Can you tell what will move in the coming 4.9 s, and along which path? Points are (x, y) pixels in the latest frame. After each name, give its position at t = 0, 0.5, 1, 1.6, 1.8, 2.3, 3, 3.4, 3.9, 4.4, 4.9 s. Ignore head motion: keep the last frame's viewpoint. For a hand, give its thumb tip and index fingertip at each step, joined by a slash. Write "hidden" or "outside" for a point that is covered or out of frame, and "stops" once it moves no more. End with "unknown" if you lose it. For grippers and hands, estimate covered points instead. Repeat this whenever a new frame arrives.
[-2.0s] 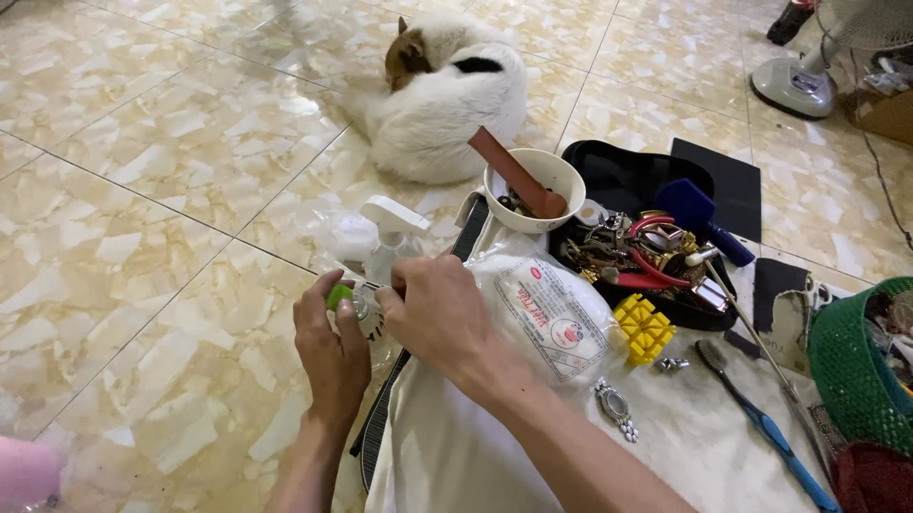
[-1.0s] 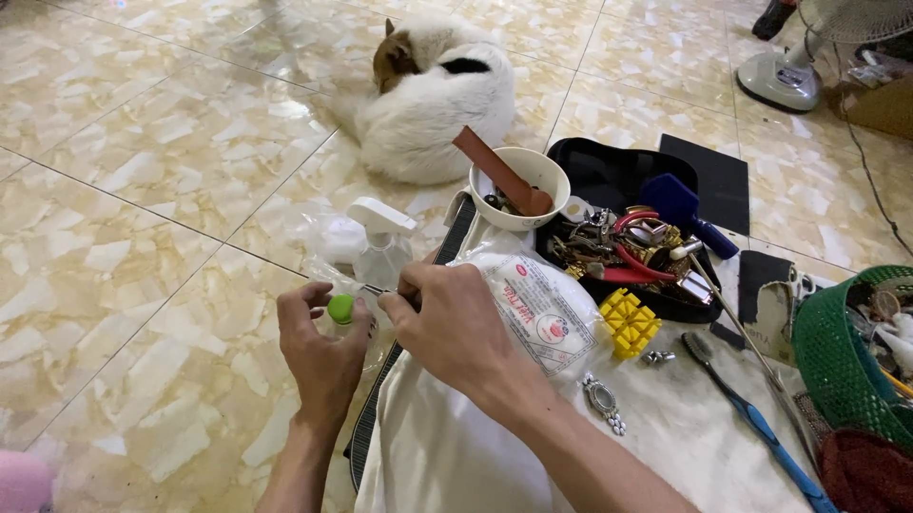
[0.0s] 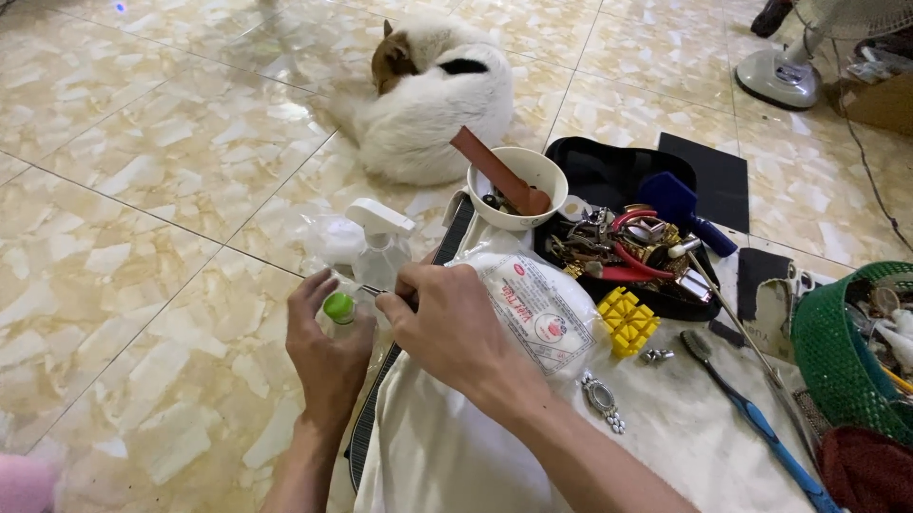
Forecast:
small clear bottle with green cap: (342, 315) (342, 314) (342, 318) (342, 318) (342, 318) (342, 319) (344, 317) (343, 317) (364, 324) (392, 332) (392, 332)
metal tweezers with cotton wad: (374, 291) (376, 292) (375, 292) (377, 290) (378, 290) (377, 290) (379, 291) (390, 280) (581, 302) (709, 357) (713, 376)
plastic bag of cotton wool: (535, 313) (535, 313) (535, 313) (535, 313) (535, 313) (535, 313) (535, 313) (535, 313) (535, 313) (568, 342) (505, 311)
left hand: (360, 306)/(326, 274) (357, 301)/(339, 293) (359, 307)/(323, 283) (361, 305)/(323, 290) (356, 310)/(328, 291) (358, 310)/(331, 290) (364, 297)/(325, 276) (352, 304)/(340, 266) (430, 242)/(429, 232) (596, 292)/(596, 274) (621, 328)/(618, 286)
right hand: (383, 297)/(399, 298) (385, 297)/(401, 299) (386, 298)/(402, 301) (387, 298)/(403, 300) (387, 297)/(403, 300) (389, 299)/(404, 303) (388, 296)/(404, 297) (397, 288)/(415, 289) (556, 295)/(567, 298) (711, 376)/(720, 379) (714, 395)/(732, 400)

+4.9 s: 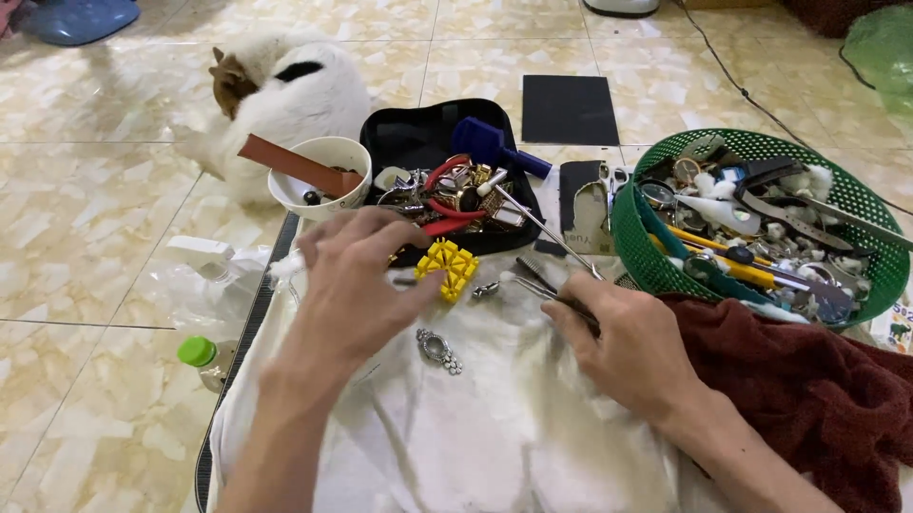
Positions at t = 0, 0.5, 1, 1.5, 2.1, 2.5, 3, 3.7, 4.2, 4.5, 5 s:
metal tweezers with cotton wad: (545, 292) (526, 310) (534, 298) (548, 277) (552, 264) (541, 268) (540, 277) (546, 264) stops
plastic bag of cotton wool: (328, 302) (333, 324) stops
silver watch case with partial band: (437, 349) (437, 349) (444, 341) (493, 279) (491, 280) (489, 272) (486, 275) (498, 271) stops
left hand: (437, 280)/(425, 242) (444, 314)/(469, 297) (430, 363)/(425, 334) (507, 288)/(503, 272) (504, 287)/(507, 272) (495, 283)/(501, 258) (488, 285)/(491, 256) (500, 281)/(514, 255) stops
right hand: (547, 310)/(567, 308) (526, 327)/(548, 321) (532, 315)/(548, 315) (551, 294)/(568, 293) (562, 284)/(566, 263) (555, 292)/(554, 267) (550, 294)/(551, 278) (559, 282)/(556, 263) (552, 288)/(548, 269) (552, 289)/(549, 268) (551, 282)/(550, 264)

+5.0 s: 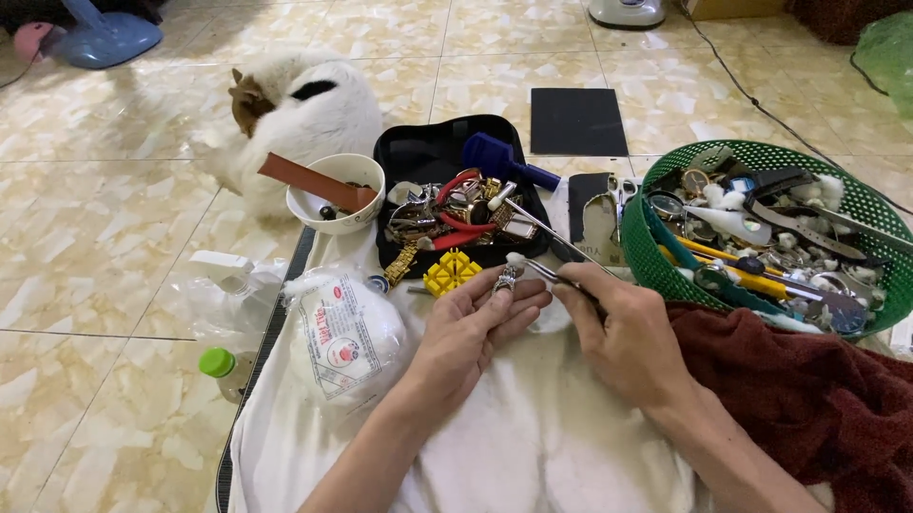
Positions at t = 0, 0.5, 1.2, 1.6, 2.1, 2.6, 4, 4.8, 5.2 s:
metal tweezers with cotton wad: (549, 275) (541, 287) (548, 287) (544, 290) (542, 290) (536, 291) (547, 284) (556, 276) (558, 275)
left hand: (503, 290)/(519, 269) (504, 286)/(520, 269) (505, 287)/(523, 275) (514, 305)/(525, 276) (510, 301)/(518, 268) (512, 300)/(522, 266) (487, 286)/(501, 253) (508, 287)/(509, 249) (500, 274)/(501, 255)
right hand: (559, 292)/(558, 274) (551, 303)/(550, 281) (564, 308)/(564, 282) (553, 310)/(553, 287) (553, 312)/(551, 289) (553, 313)/(548, 290) (557, 304)/(557, 283) (569, 297)/(569, 273) (570, 298)/(572, 273)

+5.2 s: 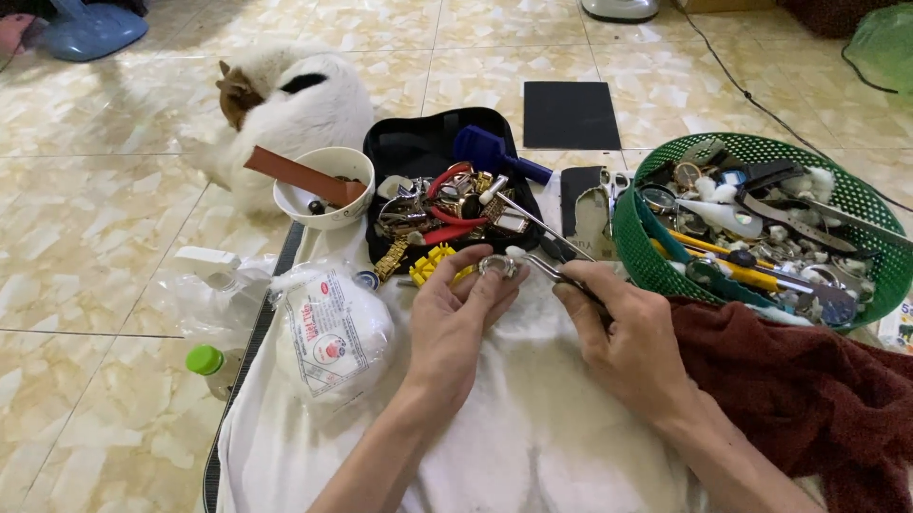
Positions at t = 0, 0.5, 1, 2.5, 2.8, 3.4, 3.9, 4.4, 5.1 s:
metal tweezers with cotton wad: (551, 271) (545, 277) (550, 271) (555, 274) (570, 257) (562, 267) (552, 276) stops
silver watch case with partial band: (496, 266) (492, 266) (494, 267) (508, 277) (538, 297) (547, 315) stops
short silver watch band piece: hidden hidden hidden hidden hidden hidden (496, 292) (503, 306) (507, 308)
left hand: (492, 270)/(494, 251) (483, 264)/(484, 251) (482, 272)/(483, 256) (491, 281)/(509, 257) (528, 298)/(532, 274) (492, 318)/(499, 290) (472, 302)/(488, 294) (477, 317)/(492, 299) (484, 324)/(495, 297)
right hand: (562, 293)/(564, 269) (555, 296)/(556, 273) (559, 289)/(561, 268) (567, 294)/(571, 272) (581, 280)/(583, 262) (573, 289)/(575, 268) (563, 295)/(563, 277) stops

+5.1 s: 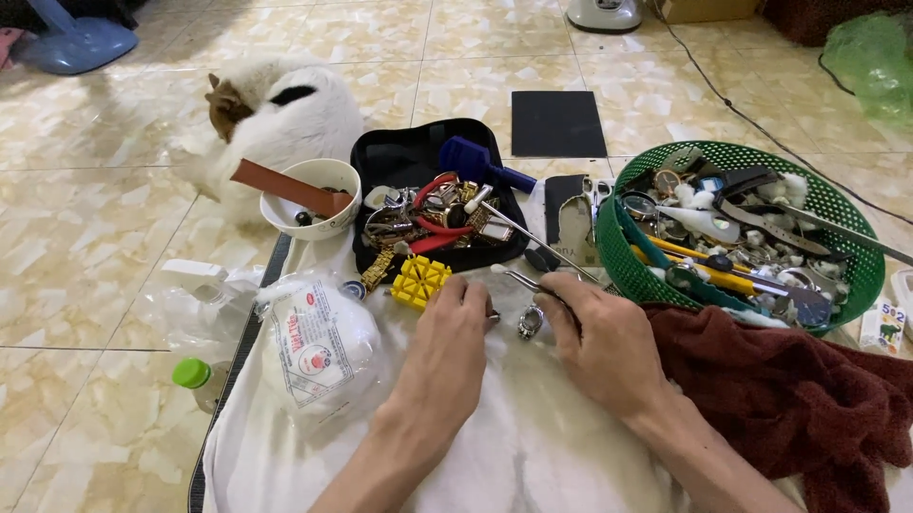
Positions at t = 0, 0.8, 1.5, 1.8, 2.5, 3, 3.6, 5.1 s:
metal tweezers with cotton wad: (532, 284) (551, 267) (540, 277) (535, 290) (535, 282) (535, 291) (534, 280) (546, 295)
short silver watch band piece: (492, 315) (500, 271) (511, 288) (502, 283) (505, 283) (502, 283) (507, 281) (493, 272)
left hand: (470, 331)/(480, 304) (502, 274)/(502, 261) (457, 253)/(513, 252) (451, 255)/(505, 250) (428, 253)/(504, 250) (436, 254)/(505, 249) (483, 253)/(513, 252) (454, 242)/(503, 239)
right hand: (540, 301)/(542, 284) (556, 286)/(561, 270) (549, 294)/(552, 276) (543, 306)/(546, 283) (548, 300)/(545, 284) (550, 310)/(543, 288) (557, 294)/(550, 272) (567, 308)/(564, 293)

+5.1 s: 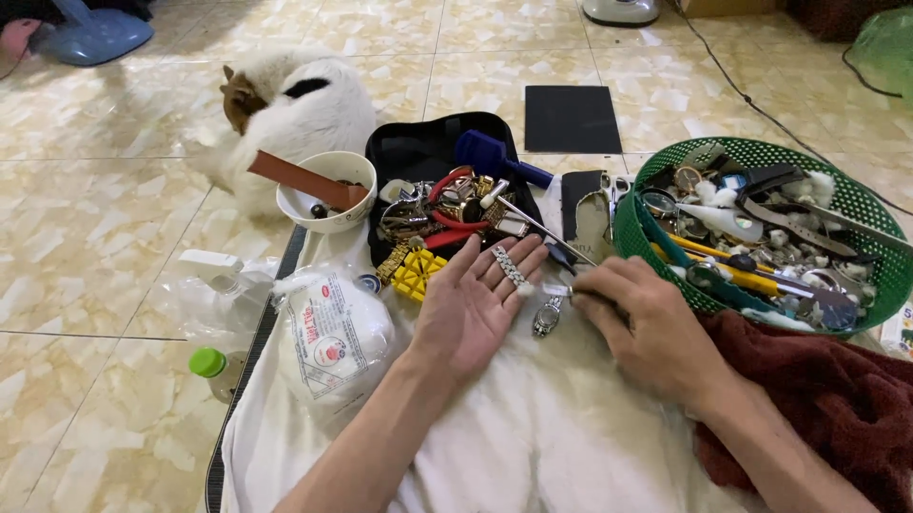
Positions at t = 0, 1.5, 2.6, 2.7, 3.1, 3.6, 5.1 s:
metal tweezers with cotton wad: (561, 292) (546, 302) (547, 285) (547, 282) (545, 294) stops
short silver watch band piece: (508, 268) (502, 284) (514, 300) (516, 297) (507, 285) stops
left hand: (469, 237)/(518, 235) (486, 250)/(524, 235) (497, 255)/(535, 247) (500, 249)/(539, 243) (489, 250)/(532, 243) (488, 249)/(531, 239) (490, 248)/(525, 230)
right hand: (582, 305)/(580, 290) (565, 317)/(562, 296) (565, 301)/(562, 278) (566, 299)/(561, 275) (568, 306)/(561, 285) (570, 314)/(564, 293) (563, 313)/(557, 293)

